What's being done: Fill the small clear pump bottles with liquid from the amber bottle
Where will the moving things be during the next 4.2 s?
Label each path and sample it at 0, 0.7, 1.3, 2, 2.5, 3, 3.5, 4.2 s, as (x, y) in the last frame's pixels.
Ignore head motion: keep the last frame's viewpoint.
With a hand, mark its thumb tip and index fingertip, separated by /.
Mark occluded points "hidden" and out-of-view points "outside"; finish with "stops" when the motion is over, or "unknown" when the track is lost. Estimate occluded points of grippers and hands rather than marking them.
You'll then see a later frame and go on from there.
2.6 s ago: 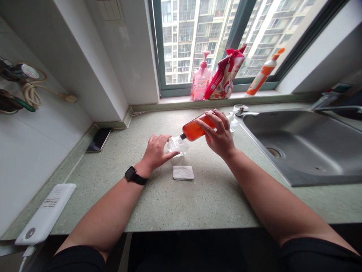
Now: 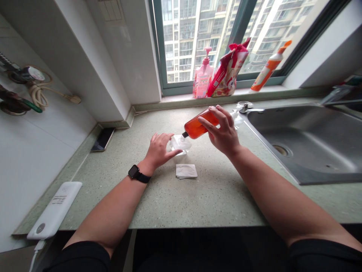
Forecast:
right hand: (210, 127)/(199, 119) (210, 126)/(198, 118) (210, 127)/(197, 119) (211, 126)/(197, 121) (209, 127)/(196, 119) (210, 128)/(198, 118) (206, 131)/(196, 120) (197, 134)/(204, 117)

